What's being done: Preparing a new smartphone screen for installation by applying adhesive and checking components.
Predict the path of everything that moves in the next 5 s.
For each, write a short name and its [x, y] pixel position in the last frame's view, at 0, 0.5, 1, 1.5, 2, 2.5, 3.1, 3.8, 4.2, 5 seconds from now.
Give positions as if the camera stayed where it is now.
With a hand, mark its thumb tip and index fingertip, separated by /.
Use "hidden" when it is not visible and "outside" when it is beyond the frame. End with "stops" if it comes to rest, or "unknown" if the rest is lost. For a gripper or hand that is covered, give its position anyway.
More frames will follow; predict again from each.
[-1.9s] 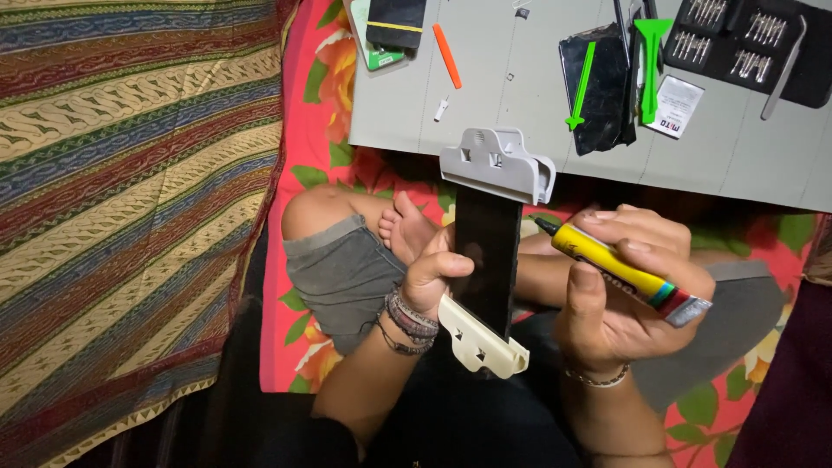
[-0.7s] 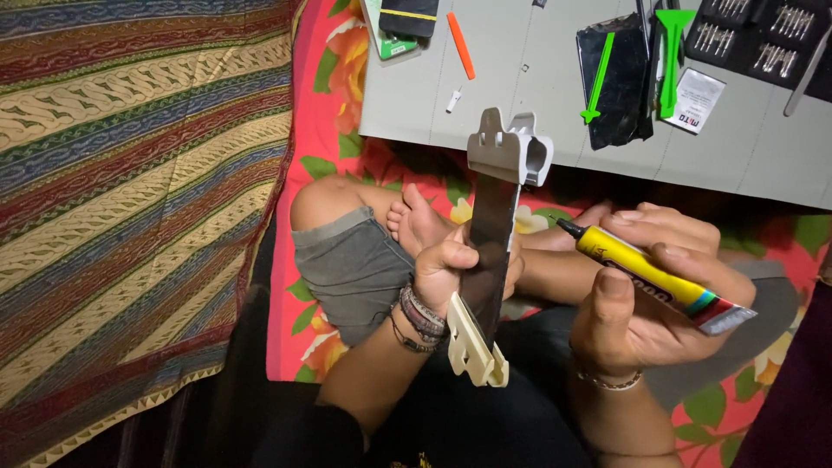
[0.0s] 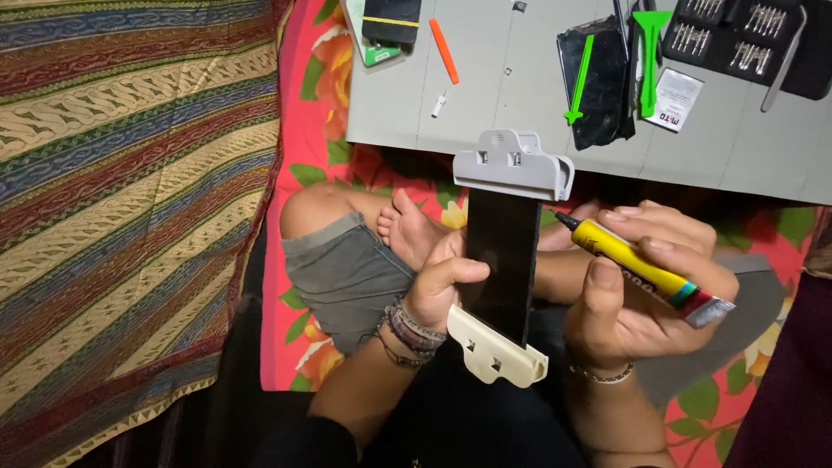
black phone clamped with two plastic clips: [502, 263] [505, 262] [504, 260] [503, 260] [502, 259] [501, 255] [503, 256] [502, 252] [502, 252] [492, 237]
yellow glue tube: [643, 268] [640, 262] [632, 258] [629, 257] [631, 260] [630, 259] [629, 264] [626, 256] [626, 259] [610, 270]
left hand: [486, 270]/[511, 227] [489, 268]/[513, 225] [488, 268]/[510, 228] [488, 268]/[510, 227] [490, 266]/[512, 221] [489, 264]/[504, 232] [491, 264]/[510, 227] [491, 258]/[509, 222] [494, 260]/[511, 222] [483, 250]/[489, 224]
right hand: [610, 257]/[655, 254] [607, 253]/[654, 250] [600, 246]/[645, 244] [597, 239]/[637, 242] [600, 244]/[641, 246] [595, 241]/[637, 246] [595, 247]/[635, 250] [596, 242]/[630, 241] [595, 246]/[626, 245] [579, 255]/[611, 255]

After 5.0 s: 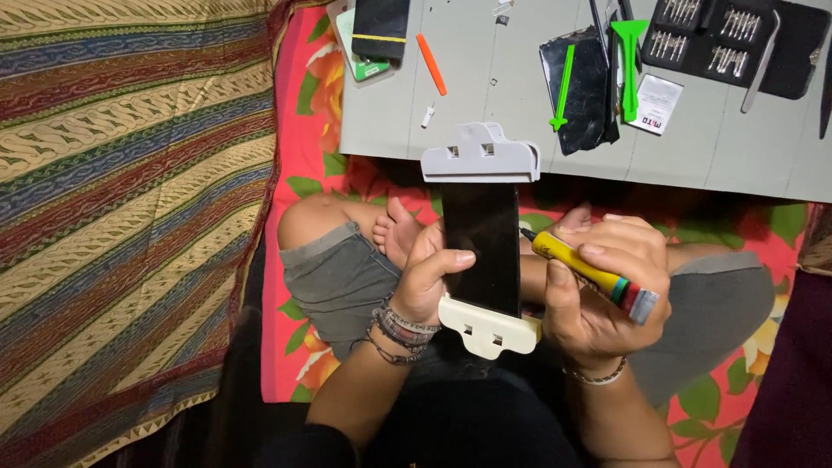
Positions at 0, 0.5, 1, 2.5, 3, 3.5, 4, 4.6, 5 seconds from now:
black phone clamped with two plastic clips: [481, 243] [483, 247] [480, 239] [487, 213] [476, 192] [474, 196] [462, 190] [469, 201] [467, 201]
yellow glue tube: [589, 270] [591, 268] [590, 281] [589, 256] [582, 270] [583, 269] [574, 272] [577, 240] [570, 230]
left hand: [472, 256]/[477, 230] [472, 259]/[481, 220] [469, 249]/[477, 215] [476, 223]/[478, 197] [466, 207]/[468, 176] [459, 211]/[461, 182] [451, 209]/[455, 168] [458, 220]/[467, 181] [456, 219]/[465, 183]
right hand: [560, 257]/[590, 256] [564, 253]/[594, 254] [562, 275]/[592, 268] [558, 245]/[583, 242] [554, 259]/[578, 256] [554, 260]/[579, 255] [548, 265]/[569, 257] [549, 253]/[559, 222] [558, 236]/[582, 187]

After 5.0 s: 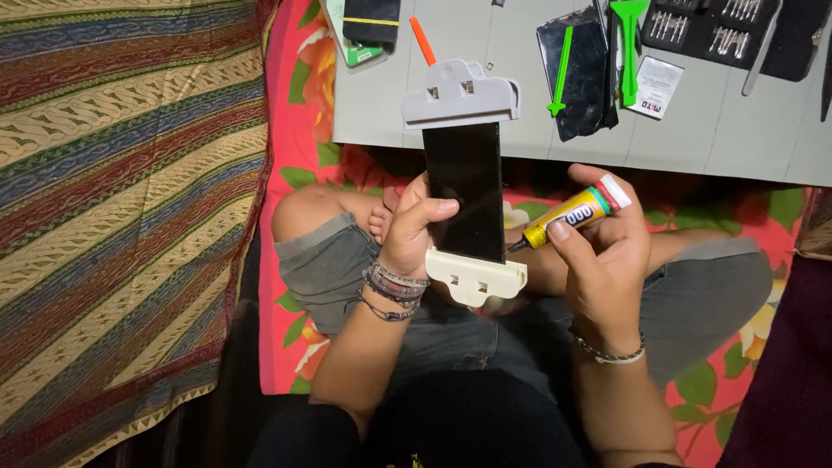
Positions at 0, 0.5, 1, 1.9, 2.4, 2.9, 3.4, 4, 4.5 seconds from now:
black phone clamped with two plastic clips: [464, 190] [458, 187] [456, 185] [462, 196] [454, 187] [450, 185] [470, 105] [500, 40] [496, 47]
yellow glue tube: [569, 217] [575, 236] [565, 264] [579, 231] [560, 273] [589, 271] [650, 218] [644, 218] [624, 211]
left hand: [453, 208]/[461, 170] [446, 204]/[451, 168] [443, 205]/[447, 170] [449, 213]/[450, 181] [443, 204]/[445, 175] [440, 199]/[448, 168] [461, 111]/[463, 100] [489, 50]/[460, 4] [408, 61]/[400, 23]
right hand: [557, 224]/[581, 173] [551, 237]/[592, 207] [529, 265]/[560, 253] [554, 233]/[580, 207] [528, 272]/[535, 266] [566, 287]/[561, 275] [650, 224]/[658, 212] [645, 224]/[650, 209] [628, 218]/[630, 202]

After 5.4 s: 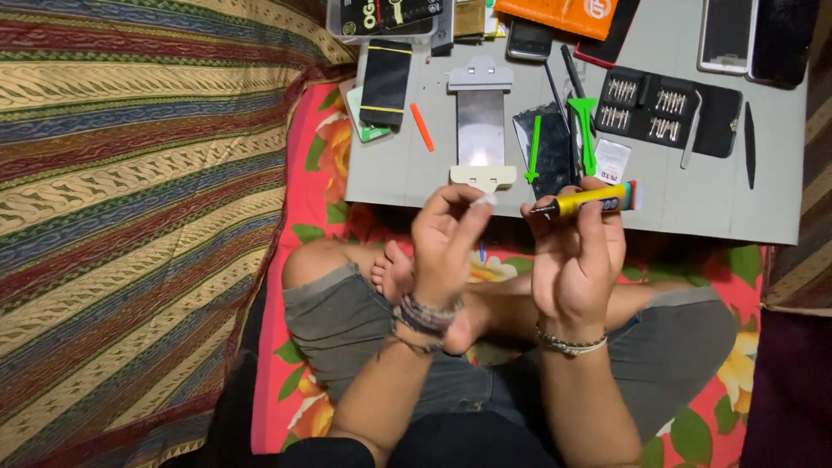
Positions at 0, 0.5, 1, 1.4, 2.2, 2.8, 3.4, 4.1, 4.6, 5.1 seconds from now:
yellow glue tube: [588, 202] [639, 234] [631, 235] [627, 233] [623, 231] [623, 231] [623, 232] [618, 231] [603, 229] [594, 236]
small white glue cap: [485, 200] [531, 251] [529, 254] [528, 253] [527, 251] [528, 252] [526, 252] [522, 251] [526, 247] [526, 244]
left hand: [484, 204]/[481, 196] [526, 258]/[520, 249] [527, 261]/[520, 251] [527, 258]/[519, 249] [526, 256]/[519, 249] [526, 257]/[519, 250] [526, 258]/[518, 252] [521, 256]/[515, 249] [521, 255]/[516, 248] [518, 246]/[517, 237]
right hand: [592, 207]/[588, 184] [652, 243]/[633, 208] [641, 244]/[627, 212] [637, 242]/[622, 210] [633, 241]/[621, 209] [631, 239]/[619, 209] [629, 239]/[619, 211] [622, 237]/[615, 209] [601, 237]/[599, 211] [586, 243]/[584, 220]

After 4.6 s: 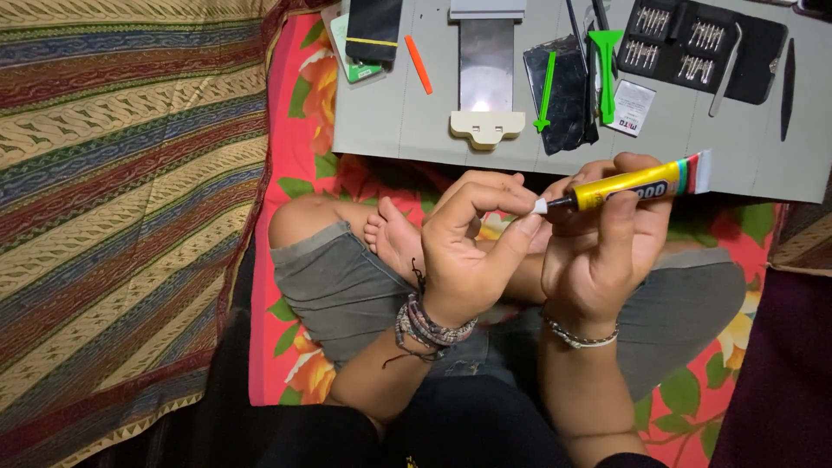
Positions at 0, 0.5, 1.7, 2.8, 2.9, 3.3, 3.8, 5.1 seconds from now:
yellow glue tube: [629, 186] [617, 193] [569, 232] [517, 255] [525, 256] [552, 237] [657, 140] [684, 108]
small white glue cap: [538, 207] [539, 203] [522, 237] [475, 246] [485, 247] [521, 223] [622, 129] [654, 129]
left hand: [532, 215]/[527, 207] [529, 206]/[528, 195] [516, 228]/[513, 223] [485, 256]/[483, 260] [494, 257]/[493, 255] [462, 229]/[474, 226] [474, 171]/[470, 162] [446, 118]/[440, 90]
right hand: [627, 195]/[624, 164] [608, 202]/[605, 175] [564, 226]/[563, 214] [526, 246]/[509, 230] [525, 247]/[515, 231] [559, 232]/[549, 224] [668, 134]/[653, 140] [698, 122]/[687, 133]

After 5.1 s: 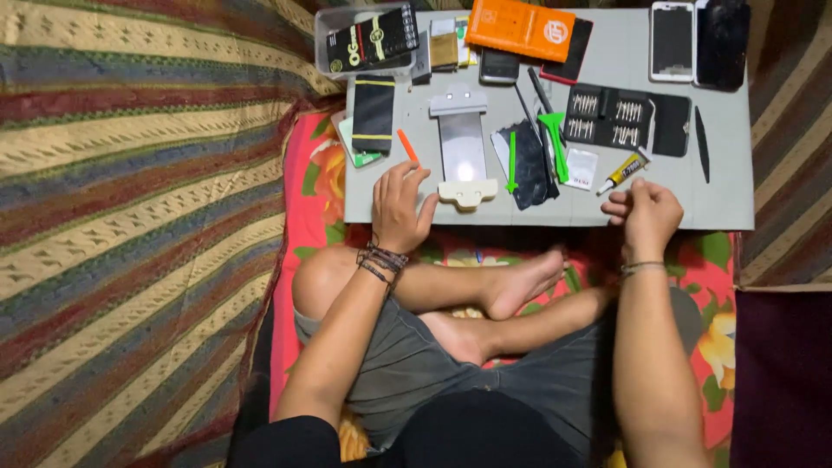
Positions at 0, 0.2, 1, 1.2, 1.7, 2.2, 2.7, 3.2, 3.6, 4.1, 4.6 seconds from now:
black phone with white writing on its back: [373, 114] [373, 114] [373, 114] [373, 114] [373, 114] [373, 114] [373, 103] [365, 116] [396, 150] [428, 141] [459, 120]
yellow rubber band: [372, 137] [372, 137] [372, 137] [372, 137] [372, 137] hidden hidden hidden [401, 189] [431, 190] [473, 169]
left hand: [435, 194]/[428, 174] [429, 196]/[420, 175] [391, 182]/[427, 159] [310, 177]/[370, 134] [437, 215]/[428, 195] [395, 125]/[351, 81] [389, 123]/[354, 72] [386, 130]/[332, 86] [370, 149]/[405, 121] [420, 137]/[405, 105] [475, 119]/[419, 76]
right hand: [638, 179]/[631, 188] [636, 189]/[637, 189] [371, 270]/[357, 196] [385, 205]/[382, 150] [414, 213]/[409, 138] [460, 236]/[453, 201] [423, 256]/[410, 243] [431, 229]/[420, 213] [402, 203]/[411, 142] [443, 188]/[436, 168] [477, 173]/[479, 147]

